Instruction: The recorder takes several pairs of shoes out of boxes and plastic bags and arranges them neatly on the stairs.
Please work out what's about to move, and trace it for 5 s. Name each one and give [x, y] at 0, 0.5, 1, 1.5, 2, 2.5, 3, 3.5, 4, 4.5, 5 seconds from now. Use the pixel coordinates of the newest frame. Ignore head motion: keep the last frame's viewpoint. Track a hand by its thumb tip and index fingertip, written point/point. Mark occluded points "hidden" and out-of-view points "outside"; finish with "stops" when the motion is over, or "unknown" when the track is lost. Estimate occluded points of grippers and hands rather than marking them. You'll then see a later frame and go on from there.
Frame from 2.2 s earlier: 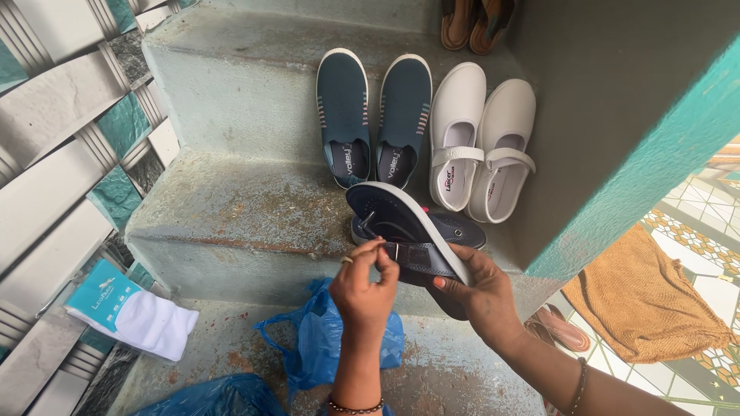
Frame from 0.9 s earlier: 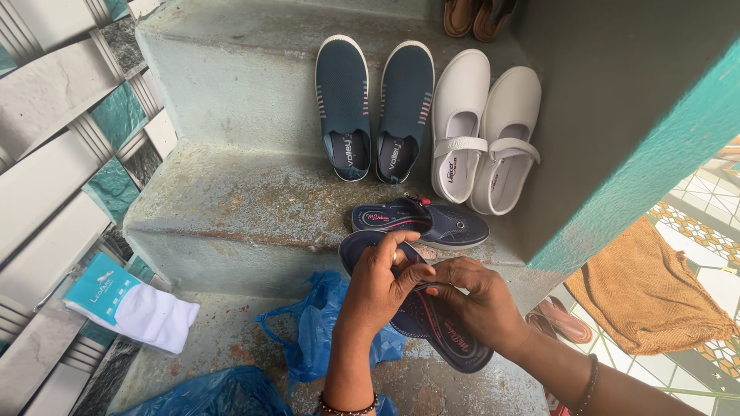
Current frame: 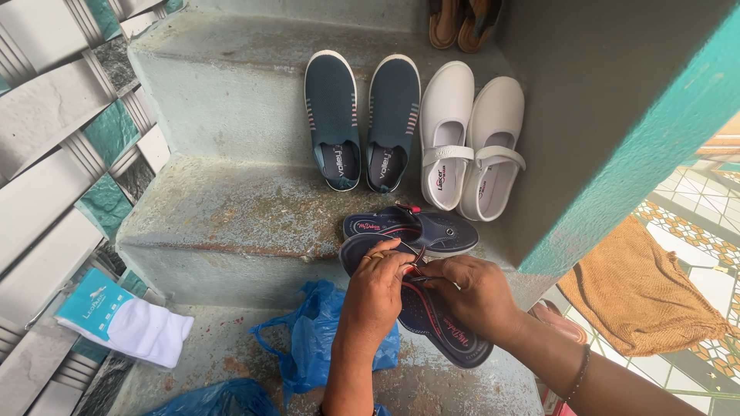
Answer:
left hand: [405, 267]/[411, 257] [410, 268]/[423, 240] [404, 274]/[417, 238] [401, 262]/[407, 232] [394, 263]/[400, 246] [401, 266]/[404, 251] [393, 261]/[393, 248] [402, 264]/[402, 250] [396, 278]/[398, 266] [391, 274]/[390, 266] [399, 274]/[394, 264]
right hand: [427, 287]/[426, 268] [431, 285]/[430, 265] [426, 289]/[419, 272] [426, 280]/[418, 263] [426, 287]/[419, 262] [425, 286]/[421, 266] [423, 280]/[416, 260] [433, 286]/[424, 262] [427, 296]/[417, 278] [429, 301]/[410, 273] [429, 300]/[405, 270]

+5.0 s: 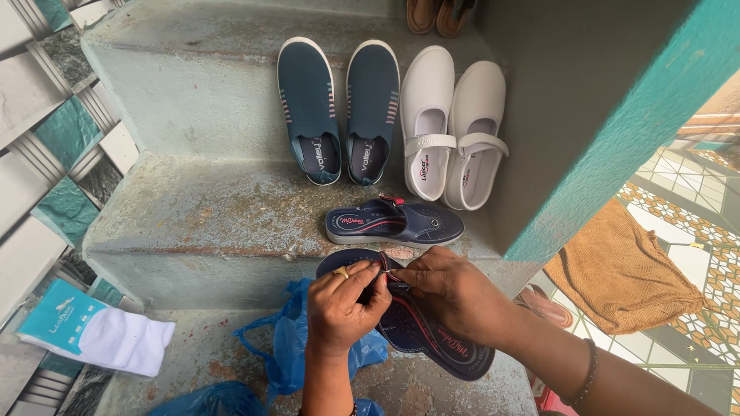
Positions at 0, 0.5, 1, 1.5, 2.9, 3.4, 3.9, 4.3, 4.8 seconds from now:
navy blue thong sandal with red-tipped strap: [404, 313] [405, 301] [402, 297] [404, 296] [420, 301] [432, 292] [430, 300] [431, 298] [417, 290]
left hand: [384, 274]/[378, 264] [376, 271]/[367, 243] [401, 311]/[390, 296] [403, 306]/[395, 288] [411, 283]/[419, 256] [418, 305]/[413, 286] [426, 300]/[405, 297] [426, 291]/[417, 269] [385, 271]/[398, 231]
right hand: [414, 299]/[389, 270] [421, 302]/[394, 276] [425, 314]/[402, 289] [424, 307]/[401, 285] [428, 302]/[427, 287] [433, 308]/[415, 281] [436, 301]/[417, 284] [434, 291]/[431, 278] [436, 264]/[433, 244]

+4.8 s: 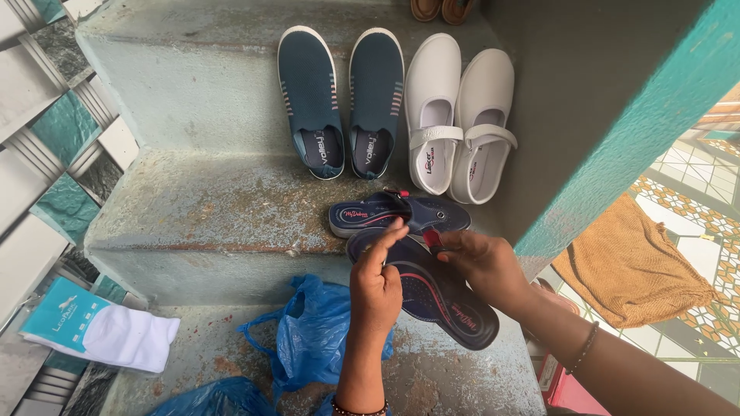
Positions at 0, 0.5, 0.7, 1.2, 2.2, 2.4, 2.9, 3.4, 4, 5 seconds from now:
navy blue thong sandal with red-tipped strap: [423, 287] [398, 245] [402, 259] [388, 256] [384, 257] [377, 254] [427, 265] [395, 251] [415, 263] [439, 272]
left hand: [390, 267]/[404, 226] [329, 277]/[356, 233] [343, 275]/[367, 229] [317, 264]/[356, 226] [345, 267]/[366, 232] [347, 267]/[359, 234] [382, 266]/[408, 228] [360, 266]/[392, 240] [372, 278]/[412, 243] [402, 282]/[434, 248]
right hand: [443, 259]/[439, 239] [463, 224]/[460, 212] [463, 223]/[457, 212] [432, 259]/[432, 221] [428, 266]/[456, 208] [410, 305]/[390, 266] [405, 325]/[402, 231] [390, 328]/[393, 259] [387, 318]/[392, 261] [410, 323]/[394, 222]

